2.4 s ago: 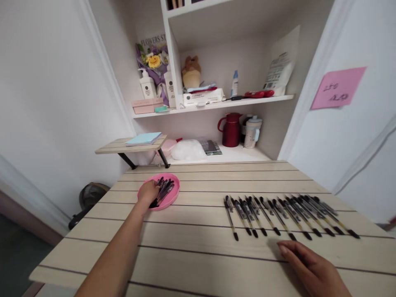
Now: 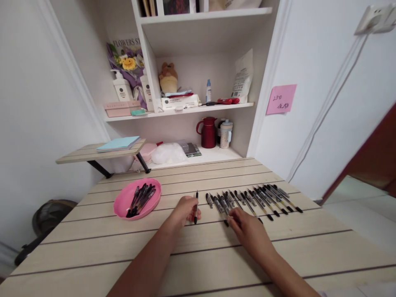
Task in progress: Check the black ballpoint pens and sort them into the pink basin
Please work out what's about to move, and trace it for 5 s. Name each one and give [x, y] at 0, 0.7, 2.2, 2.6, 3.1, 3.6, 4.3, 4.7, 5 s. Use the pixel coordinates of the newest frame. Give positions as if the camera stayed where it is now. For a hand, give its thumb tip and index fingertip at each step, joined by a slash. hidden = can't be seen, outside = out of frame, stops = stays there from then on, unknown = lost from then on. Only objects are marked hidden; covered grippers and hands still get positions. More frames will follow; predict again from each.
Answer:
right hand: [231, 218]/[230, 219] [213, 204]/[209, 203] [214, 188]/[215, 183] [212, 191]/[212, 186] [212, 190]/[211, 186] [211, 191]/[211, 195] stops

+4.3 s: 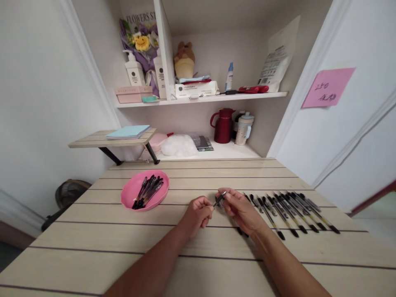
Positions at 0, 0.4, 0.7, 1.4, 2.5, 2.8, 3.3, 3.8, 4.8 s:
black ballpoint pen: [212, 208] [212, 209] [212, 208] [203, 200] [211, 206] [211, 206] [210, 207] [210, 207] [215, 212]
clear and black pen cap: hidden hidden hidden [217, 198] [226, 189] [221, 193] [220, 196] [219, 196] [225, 200]
left hand: [214, 210]/[210, 210] [214, 210]/[211, 210] [214, 211]/[210, 210] [205, 201]/[202, 202] [213, 209]/[209, 211] [212, 209]/[209, 211] [212, 211]/[209, 213] [210, 213]/[211, 215] [218, 217]/[216, 218]
right hand: [225, 196]/[221, 195] [226, 196]/[222, 194] [225, 197]/[222, 195] [219, 202]/[218, 200] [225, 192]/[227, 190] [219, 197]/[220, 194] [217, 200]/[218, 202] [217, 201]/[218, 203] [222, 199]/[221, 199]

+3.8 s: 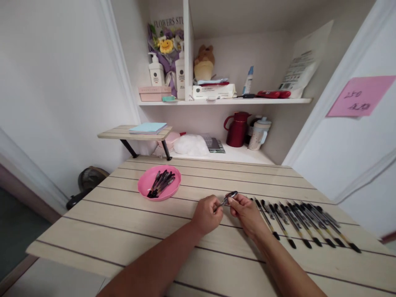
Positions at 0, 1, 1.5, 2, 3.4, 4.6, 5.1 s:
black ballpoint pen: [221, 205] [226, 209] [195, 180] [165, 178] hidden hidden hidden
black ballpoint pen: [242, 220] [242, 220] [242, 220] [242, 220] [216, 210] [225, 212] [225, 212]
clear and black pen cap: [231, 196] [237, 200] [203, 173] [172, 177] hidden hidden hidden
left hand: [221, 209]/[221, 212] [229, 214]/[227, 215] [194, 186]/[195, 187] [169, 185]/[169, 185] [221, 202]/[221, 208] [228, 214]/[234, 217] [228, 215]/[233, 218]
right hand: [229, 199]/[229, 202] [234, 197]/[233, 198] [267, 211]/[260, 201] [280, 238]/[274, 233] [246, 217]/[247, 221] [238, 198]/[237, 200] [238, 201]/[236, 200]

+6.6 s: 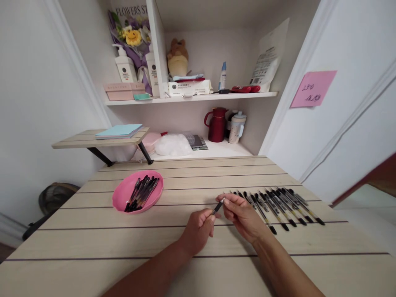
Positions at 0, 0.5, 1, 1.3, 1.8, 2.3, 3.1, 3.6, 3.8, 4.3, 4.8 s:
black ballpoint pen: [212, 214] [213, 215] [213, 215] [212, 216] [208, 211] [207, 211] [212, 215] [211, 216] [211, 217] [200, 201] [132, 187]
clear and black pen cap: hidden hidden hidden hidden [231, 201] [229, 204] [228, 198] [222, 204] [221, 205] [208, 190] [138, 178]
left hand: [215, 217]/[221, 219] [216, 218]/[222, 221] [216, 219]/[223, 220] [215, 219]/[222, 221] [210, 214]/[217, 215] [209, 214]/[216, 214] [214, 219]/[221, 222] [213, 220]/[220, 227] [212, 220]/[219, 228] [201, 204]/[205, 199] [135, 185]/[136, 184]
right hand: [225, 200]/[220, 198] [224, 202]/[222, 202] [223, 204]/[219, 201] [223, 204]/[221, 204] [228, 196]/[228, 198] [223, 203]/[224, 201] [223, 201]/[224, 199] [217, 208]/[216, 206] [216, 208]/[215, 207] [226, 201]/[221, 196] [225, 201]/[221, 200]

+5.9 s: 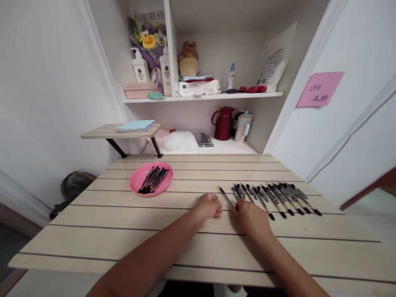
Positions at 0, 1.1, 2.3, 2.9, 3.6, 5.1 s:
black ballpoint pen: [228, 200] [218, 210] [220, 202] [222, 200] stops
left hand: [223, 203]/[221, 200] [223, 200]/[228, 206] [223, 199]/[227, 205] [224, 199]/[228, 205] [224, 198]/[228, 204] [223, 198]/[227, 202]
right hand: [236, 208]/[239, 212] [240, 199]/[240, 198] [227, 186]/[227, 189] [228, 188]/[225, 187] [227, 187]/[225, 188] [230, 182]/[228, 186]

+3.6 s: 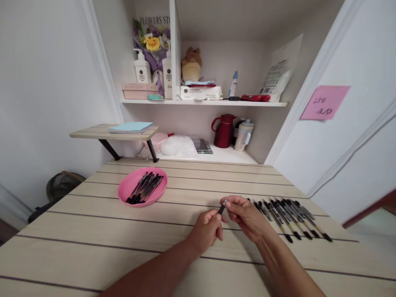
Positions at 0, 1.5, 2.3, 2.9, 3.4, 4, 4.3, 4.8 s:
clear and black pen cap: [235, 206] [235, 206] [235, 206] [235, 206] [229, 200] [230, 196] [229, 198] [225, 200]
right hand: [225, 202]/[222, 203] [228, 196]/[226, 201] [231, 196]/[224, 196] [234, 196]/[233, 199] [229, 202]/[230, 203] [227, 197]/[226, 196] [226, 199]/[223, 199] [222, 201]/[220, 203]

